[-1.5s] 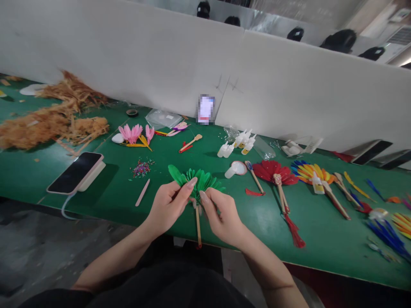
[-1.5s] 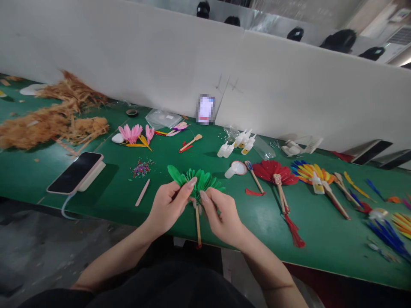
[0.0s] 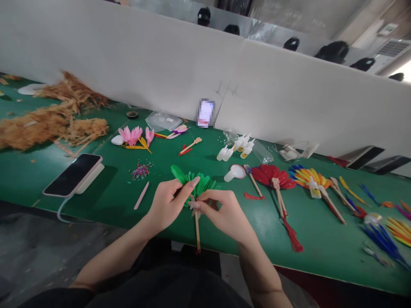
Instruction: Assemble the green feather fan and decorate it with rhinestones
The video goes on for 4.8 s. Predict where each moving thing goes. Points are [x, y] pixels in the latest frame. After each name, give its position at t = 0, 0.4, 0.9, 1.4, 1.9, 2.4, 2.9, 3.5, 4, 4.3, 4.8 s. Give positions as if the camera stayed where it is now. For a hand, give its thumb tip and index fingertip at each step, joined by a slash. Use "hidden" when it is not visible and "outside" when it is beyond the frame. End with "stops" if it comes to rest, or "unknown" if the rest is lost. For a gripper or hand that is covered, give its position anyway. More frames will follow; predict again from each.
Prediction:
single green feather: [184, 180] [197, 158] [195, 139] [199, 135] [201, 136] [194, 135] [196, 145] [179, 141] [186, 139] [165, 141] [185, 141]
left hand: [197, 181]/[179, 205] [211, 162]/[190, 181] [211, 136]/[200, 162] [214, 132]/[204, 151] [212, 137]/[199, 151] [207, 136]/[194, 157] [212, 153]/[187, 174] [193, 145]/[176, 171] [198, 142]/[197, 160] [184, 141]/[187, 167] [203, 147]/[195, 168]
right hand: [192, 202]/[193, 212] [205, 186]/[209, 200] [228, 158]/[225, 167] [217, 155]/[215, 155] [214, 157]/[212, 164] [215, 159]/[211, 167] [198, 180]/[200, 184] [197, 182]/[190, 188] [213, 169]/[207, 186] [222, 173]/[211, 186] [217, 171]/[204, 171]

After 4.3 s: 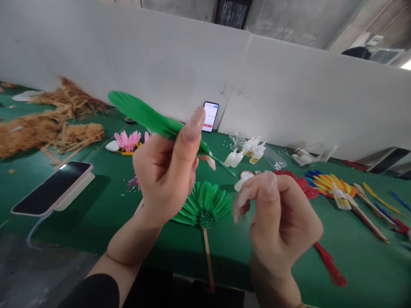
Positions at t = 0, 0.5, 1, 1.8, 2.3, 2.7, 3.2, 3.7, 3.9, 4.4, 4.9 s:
single green feather: [166, 127] [197, 132] [203, 131] [205, 132] [207, 133] [208, 134] [213, 138] [186, 157] [183, 168] [220, 143] [226, 143]
left hand: [203, 121]/[202, 174] [229, 139]/[213, 175] [232, 137]/[198, 181] [236, 137]/[197, 174] [235, 137]/[214, 178] [237, 141]/[211, 183] [238, 142]/[230, 177] [215, 152]/[226, 185] [211, 162]/[233, 188] [239, 130]/[232, 176] [250, 138]/[233, 177]
right hand: [261, 183]/[242, 205] [248, 179]/[228, 179] [234, 181]/[228, 188] [216, 189]/[222, 195] [228, 181]/[223, 201] [224, 191]/[227, 215] [238, 195]/[233, 234] [259, 186]/[242, 220] [271, 188]/[249, 224] [248, 198]/[242, 236] [249, 193]/[236, 214]

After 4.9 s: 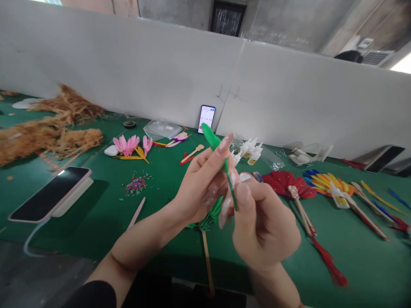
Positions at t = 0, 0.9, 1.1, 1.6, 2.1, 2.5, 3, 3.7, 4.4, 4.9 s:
single green feather: [216, 145] [200, 146] [201, 143] [209, 151] [215, 149] [229, 151] [215, 145] [210, 141] [166, 126] [159, 122]
left hand: [238, 140]/[224, 178] [218, 141]/[218, 177] [219, 133]/[221, 171] [238, 149]/[233, 185] [236, 155]/[205, 191] [241, 162]/[209, 185] [235, 149]/[205, 185] [234, 143]/[210, 180] [182, 117]/[185, 166] [177, 113]/[180, 161]
right hand: [239, 192]/[227, 213] [248, 178]/[230, 192] [239, 182]/[232, 198] [247, 173]/[237, 196] [227, 190]/[226, 198] [223, 184]/[225, 197] [226, 184]/[227, 202] [231, 177]/[225, 189] [211, 180]/[215, 192] [216, 169]/[209, 184]

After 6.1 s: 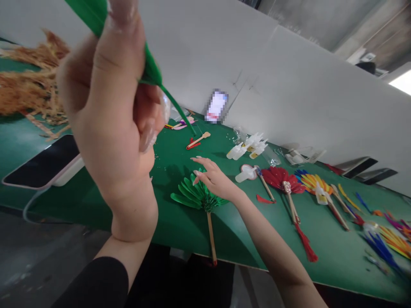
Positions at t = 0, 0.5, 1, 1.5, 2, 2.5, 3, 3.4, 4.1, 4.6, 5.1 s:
single green feather: hidden hidden hidden [209, 77] [240, 166] [189, 168] [176, 164] [175, 162] stops
right hand: [195, 174]/[195, 186] [195, 167]/[188, 171] [196, 172]/[187, 175] [239, 167]/[221, 168] [244, 203]/[232, 212] [209, 275]/[203, 246] [214, 223]/[214, 198] [212, 222]/[211, 198] [207, 214]/[212, 190] [205, 216]/[211, 190] [212, 214]/[216, 188]

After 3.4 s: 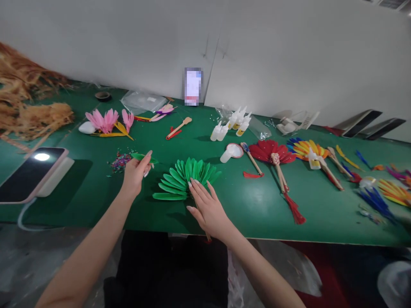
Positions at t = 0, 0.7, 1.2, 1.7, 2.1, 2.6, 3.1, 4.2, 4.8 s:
single green feather: [142, 157] [141, 156] [143, 156] [143, 155] [163, 150] [171, 181] [173, 183] [172, 181] [174, 186]
left hand: [153, 154]/[141, 172] [153, 154]/[142, 169] [154, 155]/[143, 170] [153, 152]/[142, 170] [175, 155]/[168, 158] [176, 184]/[170, 177] [177, 182]/[172, 178] [172, 178]/[168, 175] [171, 186]/[168, 182]
right hand: [189, 206]/[187, 185] [184, 200]/[188, 177] [182, 202]/[187, 176] [185, 200]/[190, 174] [197, 232]/[189, 220] [201, 209]/[200, 203] [201, 205]/[200, 192] [192, 209]/[190, 187] [192, 208]/[190, 187]

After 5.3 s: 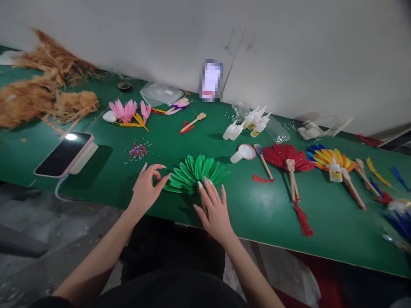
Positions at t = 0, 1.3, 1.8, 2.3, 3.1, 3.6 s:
green feather fan with wooden handle: [198, 179] [237, 154] [247, 161] [247, 157] [263, 162] [264, 166]
left hand: [168, 175]/[164, 170] [194, 200]/[190, 181] [203, 199]/[204, 182] [204, 196]/[203, 177] [196, 195]/[196, 175] [198, 187]/[196, 173]
right hand: [198, 205]/[199, 185] [228, 192]/[229, 206] [234, 201]/[231, 215] [234, 206]/[226, 219] [250, 209]/[241, 225] [253, 210]/[246, 225]

